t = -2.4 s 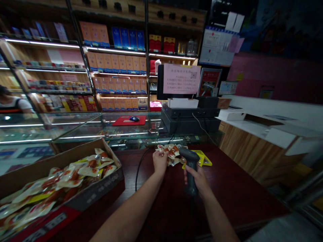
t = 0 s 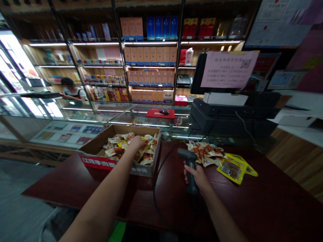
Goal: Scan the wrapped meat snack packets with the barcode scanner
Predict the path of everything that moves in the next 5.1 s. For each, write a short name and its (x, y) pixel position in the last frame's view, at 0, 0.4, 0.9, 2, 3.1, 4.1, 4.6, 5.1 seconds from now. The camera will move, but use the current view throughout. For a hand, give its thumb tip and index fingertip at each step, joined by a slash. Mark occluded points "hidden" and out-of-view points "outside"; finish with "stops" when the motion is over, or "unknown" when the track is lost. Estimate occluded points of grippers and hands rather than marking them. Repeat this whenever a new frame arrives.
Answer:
black handheld barcode scanner: (190, 165) (187, 167) (186, 165) (192, 158) (229, 171) (172, 164) (177, 163) (176, 161)
white wrapped meat snack packet: (143, 142) (146, 135) (153, 141) (160, 144) (202, 148) hidden hidden hidden
white wrapped meat snack packet: hidden hidden hidden hidden hidden (135, 142) (143, 140) (148, 144)
left hand: (146, 145)/(142, 143) (149, 138)/(148, 140) (155, 143)/(156, 140) (163, 147)/(162, 145) (204, 149)/(203, 146) (136, 149)/(132, 146) (140, 146)/(138, 141) (144, 150)/(143, 143)
right hand: (184, 164)/(184, 163) (181, 167)/(181, 166) (181, 167)/(180, 162) (187, 160)/(187, 158) (222, 169)/(222, 169) (166, 164)/(168, 162) (171, 165)/(172, 162) (169, 164)/(170, 162)

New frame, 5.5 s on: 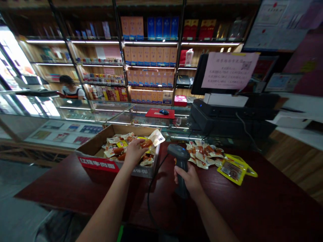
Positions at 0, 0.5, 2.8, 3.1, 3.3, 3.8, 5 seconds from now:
black handheld barcode scanner: (181, 163) (223, 172) (172, 168) (168, 167) (168, 166) (175, 167) (236, 178)
yellow meat snack packet: (143, 144) (143, 144) (146, 144) (145, 137) (148, 138) (153, 138) (219, 151)
right hand: (175, 165)/(175, 162) (215, 170)/(216, 171) (165, 169)/(167, 166) (162, 171)/(163, 167) (162, 170)/(163, 166) (169, 170)/(169, 167) (228, 175)/(226, 173)

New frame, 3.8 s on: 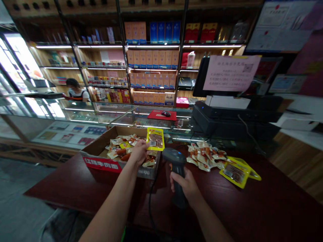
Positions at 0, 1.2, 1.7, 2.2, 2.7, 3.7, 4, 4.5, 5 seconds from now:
black handheld barcode scanner: (177, 169) (239, 181) (191, 169) (174, 167) (177, 168) (172, 165) (180, 166) (229, 177) (242, 179)
yellow meat snack packet: (155, 139) (223, 154) stops
white wrapped meat snack packet: hidden hidden hidden (135, 142) (138, 142) (143, 146) (149, 141) (204, 147) (212, 151)
left hand: (152, 143)/(147, 144) (203, 148)/(205, 145) (142, 140)/(140, 143) (138, 151)/(133, 149) (136, 146)/(130, 146) (135, 152)/(130, 149) (141, 149)/(136, 146) (202, 146)/(196, 147) (208, 149)/(209, 150)
right hand: (171, 172)/(172, 168) (230, 178)/(229, 176) (184, 168)/(185, 166) (167, 167)/(169, 166) (169, 168)/(171, 166) (165, 167)/(166, 165) (173, 168)/(175, 165) (220, 174)/(220, 174) (232, 176)/(230, 174)

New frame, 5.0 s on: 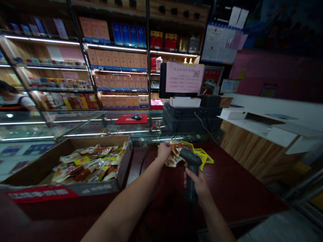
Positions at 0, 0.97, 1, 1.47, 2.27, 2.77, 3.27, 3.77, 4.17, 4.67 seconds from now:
black handheld barcode scanner: (192, 168) (137, 172) (137, 172) (139, 173) (127, 174) (125, 175) (152, 171) (182, 166) (184, 166) (154, 170)
yellow meat snack packet: hidden hidden hidden hidden (107, 153) (110, 154) (128, 149) (160, 150) (160, 151) (155, 152)
left hand: (172, 147)/(173, 148) (115, 149)/(111, 150) (116, 150)/(112, 150) unknown
right hand: (185, 167)/(186, 165) (128, 176)/(134, 173) (128, 176)/(134, 173) (131, 176)/(135, 173) (118, 181)/(123, 176) (115, 181)/(121, 178) (144, 173)/(148, 170) (176, 168)/(179, 169) (178, 167)/(180, 167) (147, 173)/(150, 170)

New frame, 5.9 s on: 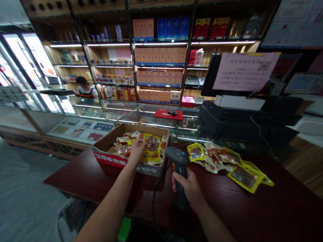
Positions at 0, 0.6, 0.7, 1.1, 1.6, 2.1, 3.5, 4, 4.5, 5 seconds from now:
black handheld barcode scanner: (180, 167) (176, 165) (177, 166) (194, 170) (242, 182) (242, 180) (186, 164) (184, 158) (185, 159) (216, 167)
yellow meat snack packet: (151, 147) (152, 149) (152, 149) (155, 144) (204, 148) (204, 151) stops
white wrapped meat snack packet: hidden hidden hidden hidden hidden hidden (158, 134) (159, 143) (159, 144) (189, 143)
left hand: (147, 141)/(144, 143) (148, 144)/(145, 146) (147, 144)/(145, 146) (151, 138)/(148, 139) (199, 141)/(197, 139) (202, 147)/(200, 141) (156, 141)/(151, 139) (153, 149)/(149, 147) (153, 150)/(150, 147) (187, 146)/(183, 146)
right hand: (172, 171)/(174, 169) (169, 168)/(171, 165) (170, 168)/(171, 166) (188, 170)/(188, 167) (235, 179)/(232, 179) (235, 176)/(232, 176) (179, 163)/(180, 162) (178, 158)/(179, 156) (179, 159)/(179, 157) (208, 166)/(208, 168)

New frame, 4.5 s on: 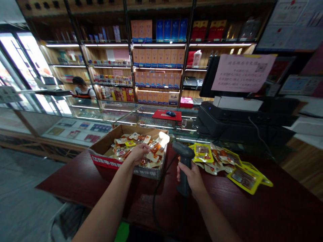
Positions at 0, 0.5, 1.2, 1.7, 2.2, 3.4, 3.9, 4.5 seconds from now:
black handheld barcode scanner: (185, 161) (215, 169) (281, 195) (226, 177) (184, 166) (181, 164) (188, 166) (255, 184)
white wrapped meat snack packet: (158, 145) (188, 144) (225, 152) hidden hidden hidden hidden hidden
white wrapped meat snack packet: hidden hidden hidden hidden (154, 156) (155, 146) (158, 143) (215, 146)
left hand: (151, 151)/(148, 149) (187, 148)/(182, 147) (228, 156)/(225, 150) (189, 144)/(188, 141) (156, 157)/(151, 153) (154, 152)/(151, 149) (160, 148)/(156, 145) (220, 149)/(214, 148)
right hand: (178, 161)/(179, 159) (207, 168)/(208, 169) (268, 188)/(266, 195) (218, 174)/(217, 175) (178, 166)/(179, 164) (174, 165)/(175, 164) (182, 166)/(183, 164) (245, 180)/(242, 181)

